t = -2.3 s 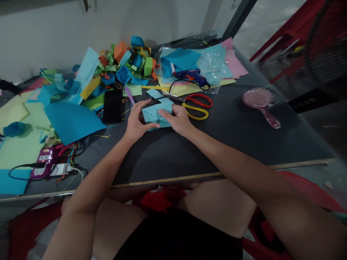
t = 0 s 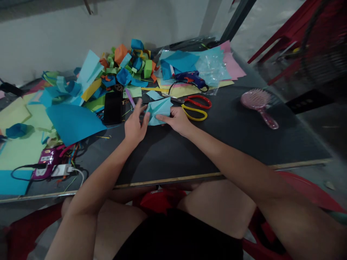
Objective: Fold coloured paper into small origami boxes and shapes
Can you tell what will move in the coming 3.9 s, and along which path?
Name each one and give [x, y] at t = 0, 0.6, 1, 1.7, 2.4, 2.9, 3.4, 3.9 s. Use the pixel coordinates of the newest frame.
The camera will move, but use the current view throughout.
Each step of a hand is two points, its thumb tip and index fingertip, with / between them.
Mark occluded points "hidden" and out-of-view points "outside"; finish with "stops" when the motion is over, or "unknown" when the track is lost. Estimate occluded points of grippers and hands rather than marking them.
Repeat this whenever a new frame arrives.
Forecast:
light blue origami paper: [158, 111] [151, 107] [151, 114] [157, 118] [158, 118] [158, 127] [160, 127] [156, 129]
left hand: [150, 114]/[143, 100] [133, 108]/[128, 96] [153, 117]/[140, 99] [164, 125]/[146, 103] [159, 119]/[145, 103] [159, 129]/[156, 111] [159, 133]/[159, 115] [158, 144]/[155, 133]
right hand: [154, 118]/[157, 117] [156, 112]/[159, 116] [155, 116]/[158, 122] [162, 106]/[156, 118] [161, 106]/[164, 118] [163, 116]/[166, 113] [171, 119]/[168, 123] [164, 142]/[156, 133]

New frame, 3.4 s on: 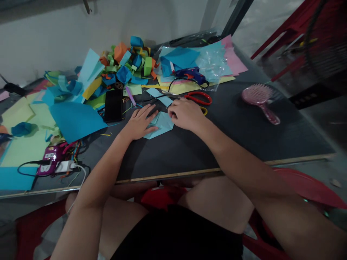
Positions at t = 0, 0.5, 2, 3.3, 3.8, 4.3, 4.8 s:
light blue origami paper: [159, 124] [156, 126] [155, 119] [158, 119] [159, 119] [157, 118] [156, 118]
left hand: [159, 130]/[159, 113] [158, 141]/[155, 131] [153, 130]/[151, 132] [154, 128]/[154, 128] [156, 133]/[157, 130] [154, 130]/[154, 125] [153, 126]/[151, 129]
right hand: [171, 117]/[167, 120] [164, 139]/[156, 130] [161, 126]/[160, 128] [164, 127]/[162, 125] [166, 126]/[162, 128] [164, 125]/[160, 127] [161, 123]/[163, 126]

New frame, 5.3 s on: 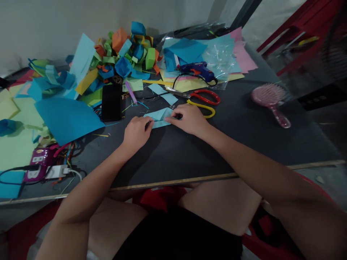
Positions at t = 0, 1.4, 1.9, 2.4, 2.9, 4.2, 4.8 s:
light blue origami paper: [159, 117] [159, 117] [158, 117] [154, 111] [155, 113] [157, 130] [159, 124]
left hand: [152, 122]/[152, 124] [157, 134]/[157, 126] [166, 141]/[161, 126] [154, 132]/[154, 119] [150, 128]/[140, 117] [158, 141]/[156, 131] [154, 130]/[153, 131]
right hand: [163, 118]/[173, 122] [166, 117]/[167, 103] [168, 119]/[166, 104] [160, 138]/[152, 119] [164, 132]/[162, 122] [160, 140]/[158, 134] [163, 127]/[162, 128]

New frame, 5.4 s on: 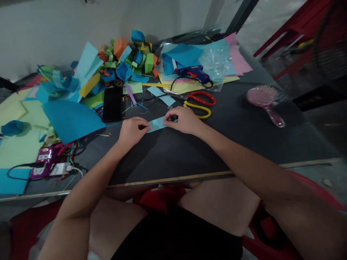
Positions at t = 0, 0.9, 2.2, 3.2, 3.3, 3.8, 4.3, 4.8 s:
left hand: [150, 127]/[150, 129] [152, 131]/[154, 129] [148, 132]/[155, 124] [153, 133]/[156, 128] [153, 133]/[156, 128] [153, 130]/[154, 127] [151, 125]/[149, 126] [164, 139]/[160, 126]
right hand: [163, 124]/[164, 124] [166, 127]/[159, 127] [162, 125]/[156, 125] [163, 125]/[160, 126] [163, 125]/[160, 126] [169, 122]/[164, 122] [167, 129]/[161, 120] [167, 130]/[160, 115]

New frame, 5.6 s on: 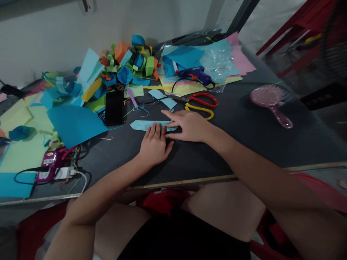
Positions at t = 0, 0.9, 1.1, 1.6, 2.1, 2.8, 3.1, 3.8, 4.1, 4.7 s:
light blue origami paper: [153, 125] [152, 125] [152, 125] [153, 126] [153, 128] [150, 137] [150, 138] [146, 140] [144, 138] [147, 133]
left hand: [171, 142]/[164, 127] [169, 150]/[160, 126] [170, 152]/[160, 128] [153, 137]/[130, 126] [151, 132]/[149, 134] [152, 135]/[152, 128] [144, 146]/[153, 132] [149, 143]/[155, 125] [147, 136]/[153, 128] [148, 131]/[148, 130]
right hand: [167, 134]/[161, 111] [163, 142]/[162, 134] [162, 147]/[162, 130] [162, 142]/[163, 132] [162, 131]/[154, 127] [154, 147]/[153, 142] [153, 147]/[152, 142] [148, 145]/[150, 139] [147, 141]/[151, 138] [151, 131]/[149, 132]

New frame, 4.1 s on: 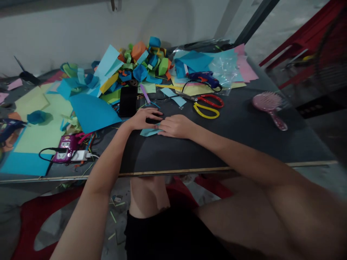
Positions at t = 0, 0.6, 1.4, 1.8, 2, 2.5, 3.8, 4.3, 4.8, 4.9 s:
light blue origami paper: [155, 130] [158, 125] [165, 121] [165, 111] [166, 110] [172, 105] [169, 106] [167, 111] [161, 116] [162, 112]
left hand: [157, 128]/[163, 121] [159, 123]/[159, 122] [160, 122]/[159, 121] [157, 114]/[158, 112] [157, 112]/[157, 111] [164, 113]/[161, 114] [161, 113]/[162, 118] [165, 114]/[165, 121] stops
right hand: [158, 132]/[161, 130] [163, 123]/[160, 124] [168, 121]/[169, 119] [171, 111]/[168, 113] [171, 112]/[169, 111] [175, 105]/[174, 102] [158, 109]/[160, 109] [166, 102]/[163, 108] [163, 107]/[162, 114] [165, 105]/[164, 112]

